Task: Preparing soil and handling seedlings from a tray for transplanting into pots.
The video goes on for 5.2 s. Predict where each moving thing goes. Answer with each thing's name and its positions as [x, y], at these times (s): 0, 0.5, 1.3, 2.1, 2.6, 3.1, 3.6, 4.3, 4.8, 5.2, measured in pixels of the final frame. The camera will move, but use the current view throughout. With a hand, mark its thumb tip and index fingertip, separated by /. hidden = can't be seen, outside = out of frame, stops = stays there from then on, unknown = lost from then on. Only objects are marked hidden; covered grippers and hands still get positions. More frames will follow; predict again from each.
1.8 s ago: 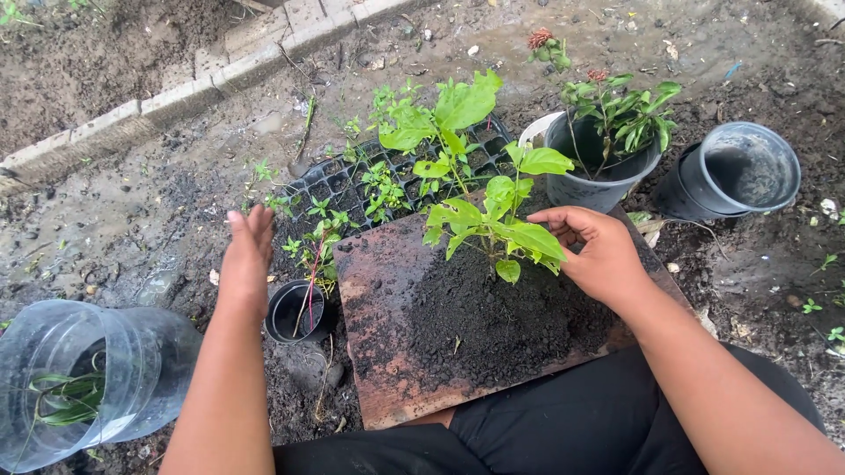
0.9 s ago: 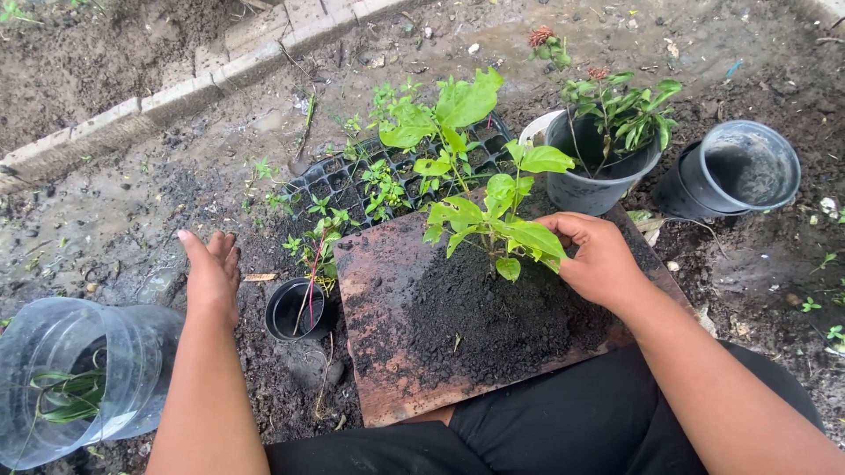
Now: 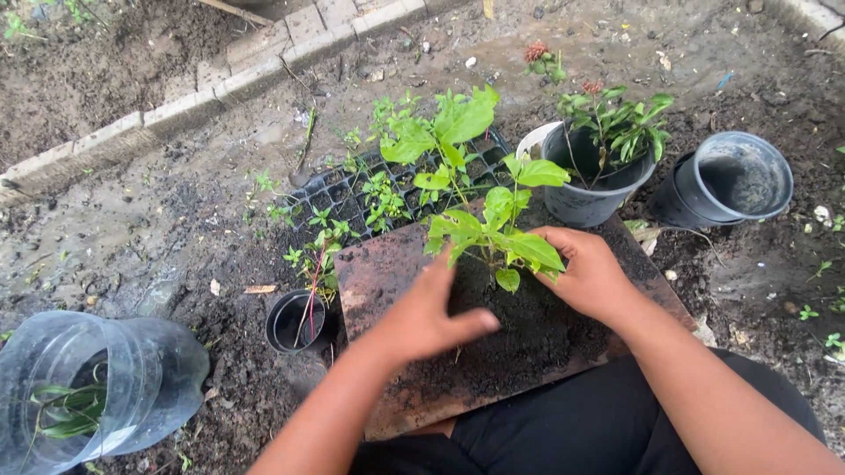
left hand: [489, 315]/[452, 240] [524, 347]/[477, 257] [526, 340]/[485, 273] [514, 342]/[476, 271] [519, 342]/[481, 272] [518, 341]/[482, 270] [524, 341]/[481, 270] [525, 338]/[482, 269] [525, 339]/[482, 269] [455, 272]/[438, 260]
right hand: [531, 261]/[522, 246] [521, 292]/[516, 274] [515, 289]/[517, 285] [515, 296]/[500, 271] [524, 298]/[508, 272] [522, 297]/[509, 271] [514, 282]/[513, 278] [514, 283]/[518, 285] [515, 281]/[514, 281] [516, 273]/[527, 237]

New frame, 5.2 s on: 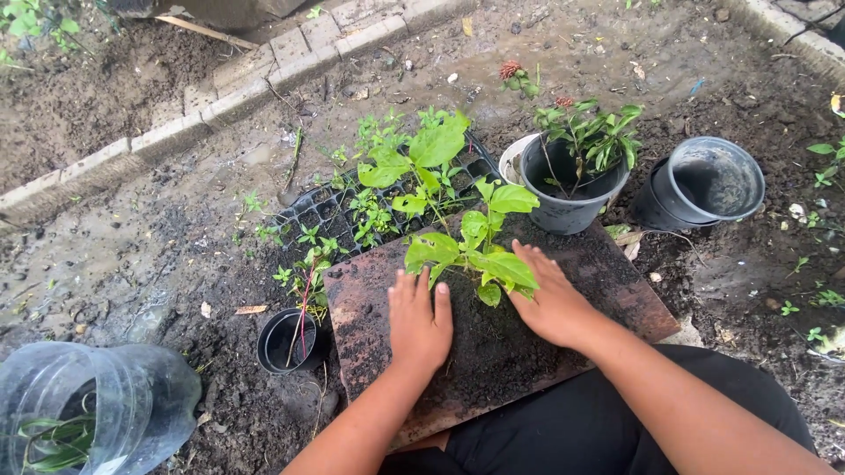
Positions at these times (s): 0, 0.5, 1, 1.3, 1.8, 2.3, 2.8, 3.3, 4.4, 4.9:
left hand: [442, 281]/[426, 269] [490, 307]/[478, 281] [441, 235]/[435, 214] [447, 223]/[461, 216] [420, 257]/[435, 253] [419, 276]/[458, 269] [510, 344]/[466, 273] [515, 337]/[474, 266] [505, 329]/[465, 266] [498, 323]/[470, 270]
right hand: [502, 280]/[512, 243] [512, 312]/[497, 317] [528, 283]/[512, 233] [503, 272]/[507, 229] [532, 231]/[495, 236] [526, 262]/[505, 267] [512, 297]/[491, 269] [496, 294]/[482, 268] [493, 299]/[478, 271] [490, 318]/[492, 281]

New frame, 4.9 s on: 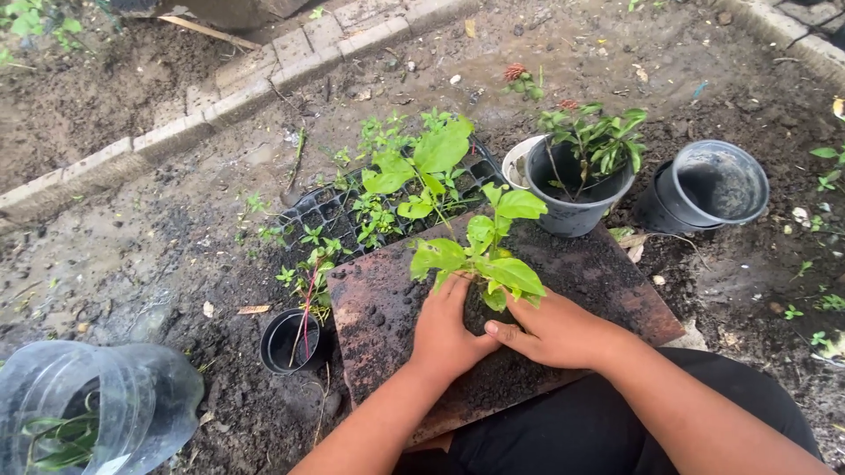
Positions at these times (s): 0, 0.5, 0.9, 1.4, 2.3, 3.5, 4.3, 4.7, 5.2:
left hand: [502, 327]/[474, 274] [502, 344]/[457, 268] [486, 362]/[451, 270] [488, 361]/[452, 269] [521, 337]/[485, 287] [449, 276]/[456, 264] [513, 339]/[481, 270] [514, 329]/[481, 277] [513, 322]/[478, 278]
right hand: [494, 323]/[496, 285] [502, 316]/[500, 279] [498, 315]/[496, 277] [491, 316]/[491, 278] [484, 335]/[497, 300] [511, 270]/[494, 250] [510, 328]/[493, 262] [506, 321]/[495, 267] [505, 323]/[497, 268]

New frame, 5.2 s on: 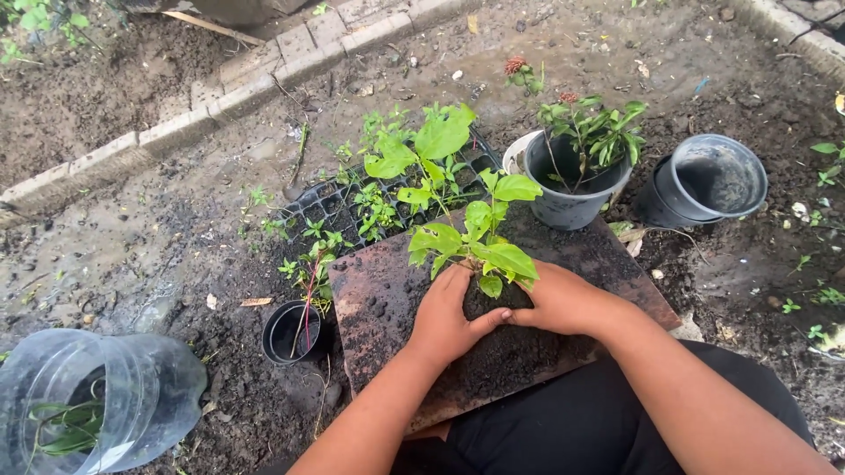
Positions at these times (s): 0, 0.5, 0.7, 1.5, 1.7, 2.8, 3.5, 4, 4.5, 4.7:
broad-leaved green seedling: [457, 208] [429, 205] [426, 203] [414, 192] [394, 187] [406, 235] [394, 236] stops
left hand: [511, 312]/[476, 269] [481, 280]/[486, 281] [481, 279]/[489, 280] [480, 267]/[491, 268] [471, 260]/[483, 260] [406, 289]/[402, 301] [465, 289]/[451, 262] [479, 290]/[466, 258] [483, 297]/[468, 259] [495, 310]/[469, 256]
right hand: [503, 313]/[495, 260] [485, 322]/[473, 269] [488, 316]/[482, 278] [517, 302]/[503, 265] [515, 307]/[500, 260] [499, 308]/[493, 253] [489, 308]/[473, 243] [486, 301]/[489, 255] [495, 301]/[498, 253] [492, 313]/[494, 252]

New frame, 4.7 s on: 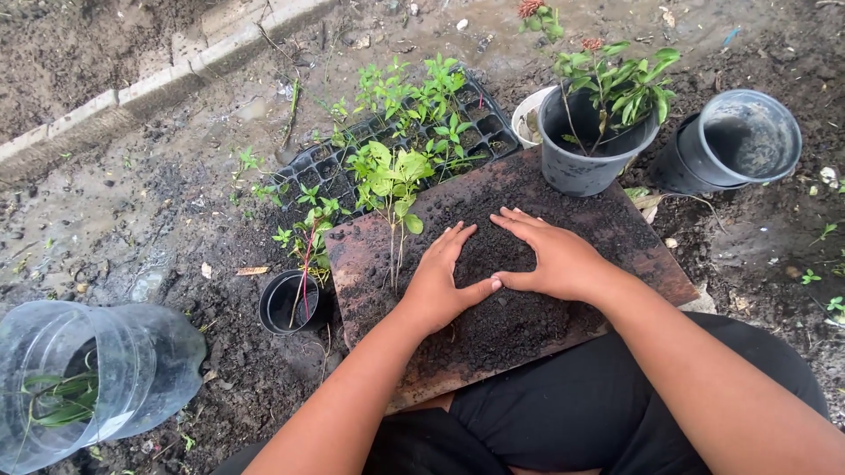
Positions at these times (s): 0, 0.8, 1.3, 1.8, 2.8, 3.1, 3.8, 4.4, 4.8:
left hand: [501, 279]/[473, 224] [489, 285]/[475, 224] [476, 275]/[479, 231] [493, 283]/[488, 244] [484, 282]/[485, 226] [497, 279]/[484, 232] [479, 272]/[483, 224] [491, 280]/[482, 231] [487, 275]/[481, 227]
right hand: [497, 282]/[500, 219] [501, 283]/[488, 219] [512, 259]/[500, 225] [505, 259]/[489, 225] [533, 266]/[495, 228] [500, 276]/[490, 224] [515, 262]/[492, 219] [499, 274]/[493, 231] [503, 272]/[489, 220]

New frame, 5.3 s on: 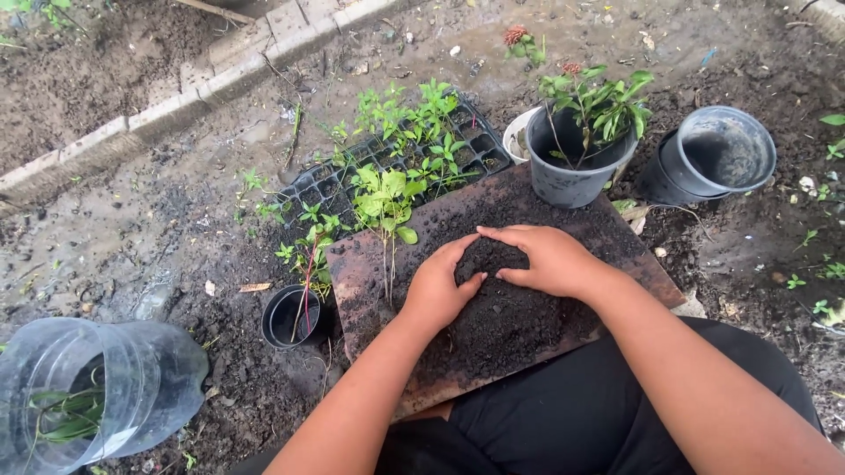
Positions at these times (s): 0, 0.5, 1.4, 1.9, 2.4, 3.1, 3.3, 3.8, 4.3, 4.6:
left hand: [482, 275]/[476, 234] [477, 266]/[480, 235] [466, 254]/[480, 236] [453, 246]/[481, 233] [449, 252]/[469, 233] [454, 254]/[475, 232] [451, 252]/[474, 231] [458, 253]/[449, 218] [489, 325]/[481, 252] [476, 295]/[477, 249]
right hand: [498, 272]/[483, 232] [496, 254]/[488, 235] [508, 353]/[486, 316] [512, 379]/[468, 267] [502, 372]/[463, 261] [509, 368]/[469, 281] [508, 332]/[495, 231] [493, 364]/[467, 243] [509, 316]/[498, 269] [525, 280]/[508, 246]

